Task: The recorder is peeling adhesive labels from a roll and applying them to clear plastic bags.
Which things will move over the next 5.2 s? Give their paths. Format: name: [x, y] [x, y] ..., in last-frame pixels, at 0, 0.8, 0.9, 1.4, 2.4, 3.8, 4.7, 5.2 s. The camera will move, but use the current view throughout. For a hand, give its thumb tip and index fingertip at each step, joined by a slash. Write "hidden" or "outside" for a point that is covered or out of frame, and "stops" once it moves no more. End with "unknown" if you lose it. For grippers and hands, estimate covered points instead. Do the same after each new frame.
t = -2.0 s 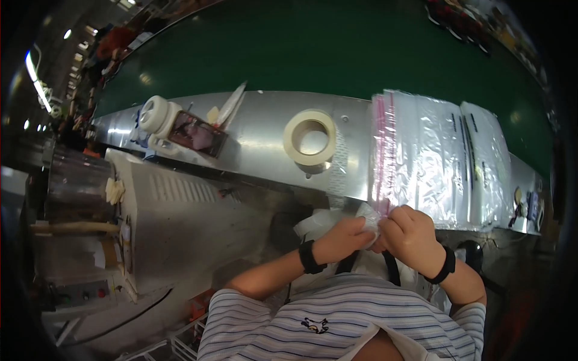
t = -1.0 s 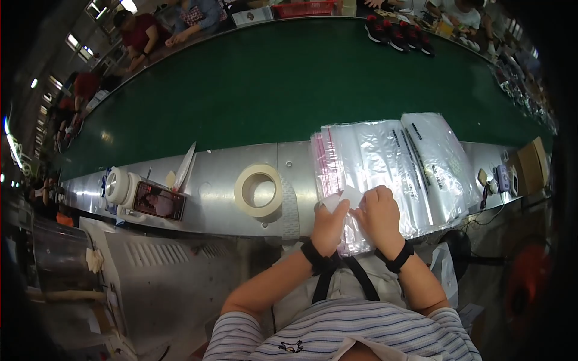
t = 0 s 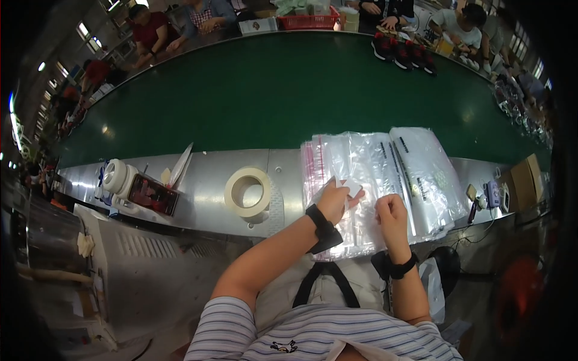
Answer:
white label backing strip: [323, 191] [303, 217] [308, 223] [309, 245] [314, 248] [303, 215] [339, 192] [306, 225]
clear zip bag: [359, 191] [360, 191] [361, 193] [421, 181] [426, 178] stops
small adhesive label: hidden hidden hidden hidden hidden [336, 214] [373, 196] [370, 197]
left hand: [350, 188]/[351, 177] [312, 215]/[321, 212] [316, 223]/[325, 220] [323, 251]/[338, 239] [328, 257]/[335, 241] [324, 215]/[327, 216] [372, 186]/[372, 188] [315, 213]/[328, 216]
right hand: [378, 199]/[379, 205] [345, 232]/[347, 224] [362, 206]/[359, 215] [472, 207]/[478, 206] [330, 247]/[325, 238] [354, 227]/[360, 205] [381, 207]/[380, 207] [355, 228]/[356, 221]

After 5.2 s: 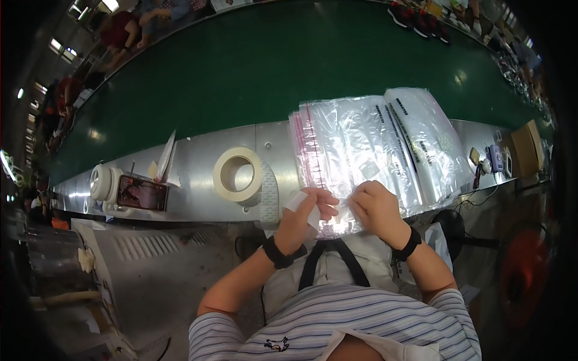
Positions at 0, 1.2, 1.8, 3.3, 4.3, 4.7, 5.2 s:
white label backing strip: [303, 206] [328, 232] [316, 231] [310, 175] [337, 161] [337, 165] [302, 209]
clear zip bag: [357, 162] [428, 144] stops
clear zip bag: hidden [330, 171] [330, 171] [330, 171] [354, 162] [351, 161] [359, 163]
small adhesive label: hidden hidden hidden [339, 165] [375, 163] [380, 165] hidden
left hand: [312, 193]/[326, 193] [341, 246]/[334, 247] [332, 247]/[330, 246] [331, 172]/[336, 175] [366, 163]/[366, 155] [377, 163]/[376, 156] [300, 202]/[318, 190]
right hand: [356, 204]/[356, 197] [344, 252]/[353, 248] [339, 243]/[331, 238] [362, 176]/[367, 169] [399, 170]/[399, 174] [388, 178]/[394, 173] [350, 208]/[351, 200]

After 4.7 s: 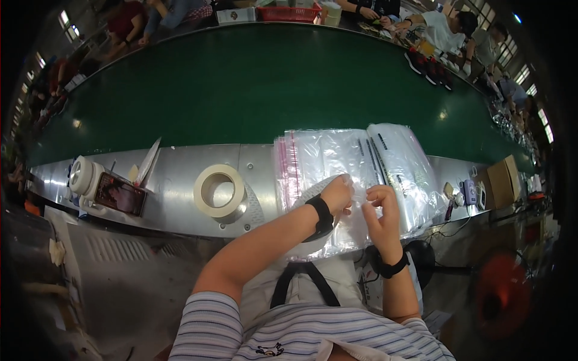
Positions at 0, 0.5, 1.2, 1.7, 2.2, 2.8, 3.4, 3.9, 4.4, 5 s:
white label backing strip: [316, 189] [281, 227] [306, 245] [294, 253] [298, 241] [301, 243] [289, 211] [288, 200] [313, 184] [284, 224]
clear zip bag: [332, 185] [339, 188] [400, 172] [405, 174] stops
clear zip bag: hidden hidden [322, 187] [322, 187] [322, 187] [322, 187] [322, 187] [332, 188] [332, 188] [337, 187]
small adhesive label: hidden hidden hidden hidden hidden [317, 252] [321, 211] [304, 189] [350, 190] hidden
left hand: [355, 190]/[354, 183] [280, 220]/[298, 211] [314, 261]/[331, 244] [317, 259]/[328, 242] [315, 254]/[325, 229] [323, 262]/[333, 226] [310, 212]/[312, 218] [297, 187]/[308, 188] [353, 186]/[348, 182] [304, 229]/[310, 224]
right hand: [365, 204]/[372, 200] [327, 230]/[328, 222] [390, 221]/[388, 215] [318, 262]/[314, 251] [319, 240]/[316, 238] [332, 249]/[332, 246] [338, 220]/[342, 204] [338, 203]/[341, 204] [360, 202]/[360, 200] [324, 233]/[319, 226]

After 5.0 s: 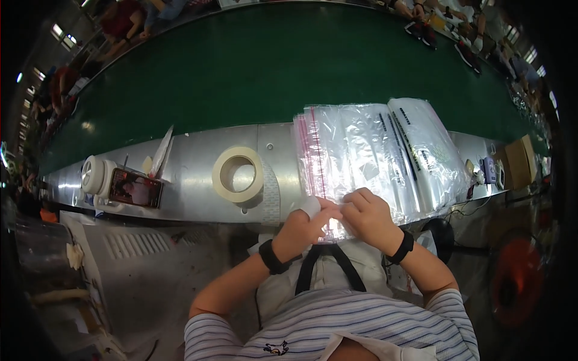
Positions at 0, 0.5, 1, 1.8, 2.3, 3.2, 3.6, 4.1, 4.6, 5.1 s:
white label backing strip: [307, 208] [305, 226] [311, 231] [303, 216] [301, 183] [310, 164] [312, 168] [307, 206] [317, 223] [311, 229]
clear zip bag: [359, 167] [430, 150] [427, 154] [427, 154] [427, 154] [427, 154] [427, 154] hidden hidden hidden
clear zip bag: hidden [350, 167] [350, 167] [350, 167] [354, 167] [358, 170] [356, 163] [416, 144] [425, 152] [425, 152]
small adhesive label: hidden hidden hidden [334, 208] [323, 174] [348, 163] hidden hidden hidden hidden
left hand: [328, 212]/[334, 207] [318, 232]/[330, 218] [334, 248]/[325, 254] [323, 215]/[327, 220] [317, 178]/[322, 178] [343, 161]/[348, 161] [337, 161]/[343, 176] [314, 203]/[327, 202] [333, 231]/[345, 215] [333, 243]/[341, 224]
right hand: [348, 215]/[343, 208] [472, 180]/[472, 184] [340, 244]/[327, 234] [346, 203]/[348, 209] [344, 195]/[353, 189] [392, 175]/[387, 182] [360, 213]/[362, 191] [436, 163]/[433, 165] [373, 226]/[372, 220] [340, 243]/[332, 234]

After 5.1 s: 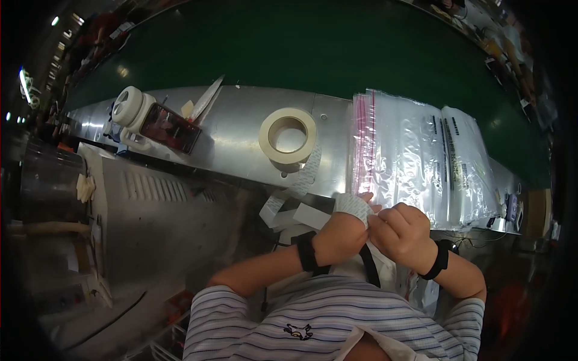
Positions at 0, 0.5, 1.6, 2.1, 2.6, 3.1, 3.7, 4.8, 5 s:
white label backing strip: [352, 207] [351, 206] [345, 163] [363, 156] [379, 154] [358, 192] [259, 228] [354, 203] [353, 209]
clear zip bag: [404, 155] [404, 155] [398, 161] [407, 160] [405, 154] [401, 161] [405, 166] [472, 170] [469, 165]
small adhesive label: hidden hidden [365, 159] [383, 158] [420, 156] [413, 166] [414, 169] hidden hidden
left hand: [368, 227]/[380, 210] [363, 232]/[355, 233] [360, 159]/[366, 158] [377, 156]/[387, 154] [416, 154]/[414, 150] [346, 168]/[391, 211] [246, 232]/[268, 280] [365, 213]/[381, 199] [365, 229]/[368, 226]
right hand: [379, 228]/[376, 216] [371, 228]/[368, 218] [390, 183]/[401, 178] [404, 177]/[405, 178] [446, 172]/[439, 174] [396, 209]/[398, 193] [440, 172]/[440, 173] [492, 208]/[489, 210] [384, 223]/[381, 213]

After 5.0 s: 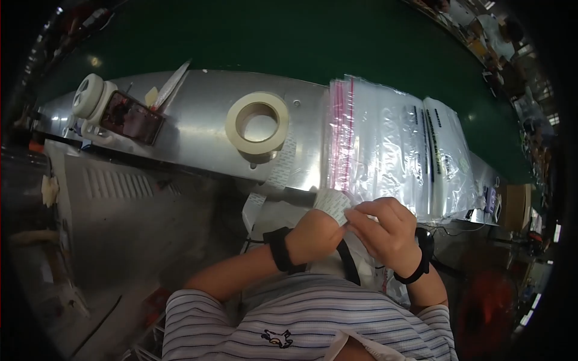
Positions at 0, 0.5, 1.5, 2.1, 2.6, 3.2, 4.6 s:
white label backing strip: [332, 204] [323, 210] [342, 161] [341, 156] [359, 149] [314, 191] [331, 208]
clear zip bag: [384, 149] [384, 149] [390, 149] [393, 153] [392, 141] [394, 156] [458, 169]
small adhesive label: hidden hidden [372, 159] [369, 153] [395, 165] hidden hidden
left hand: [345, 225]/[347, 221] [333, 238]/[323, 241] [364, 161]/[367, 168] [362, 157]/[366, 159] [393, 154]/[395, 152] [324, 178]/[340, 176] [343, 232]/[346, 242]
right hand: [367, 220]/[364, 211] [345, 233]/[339, 225] [377, 173]/[386, 172] [401, 171]/[398, 176] [409, 173]/[405, 173] [390, 176]/[386, 180] [355, 234]/[349, 219]

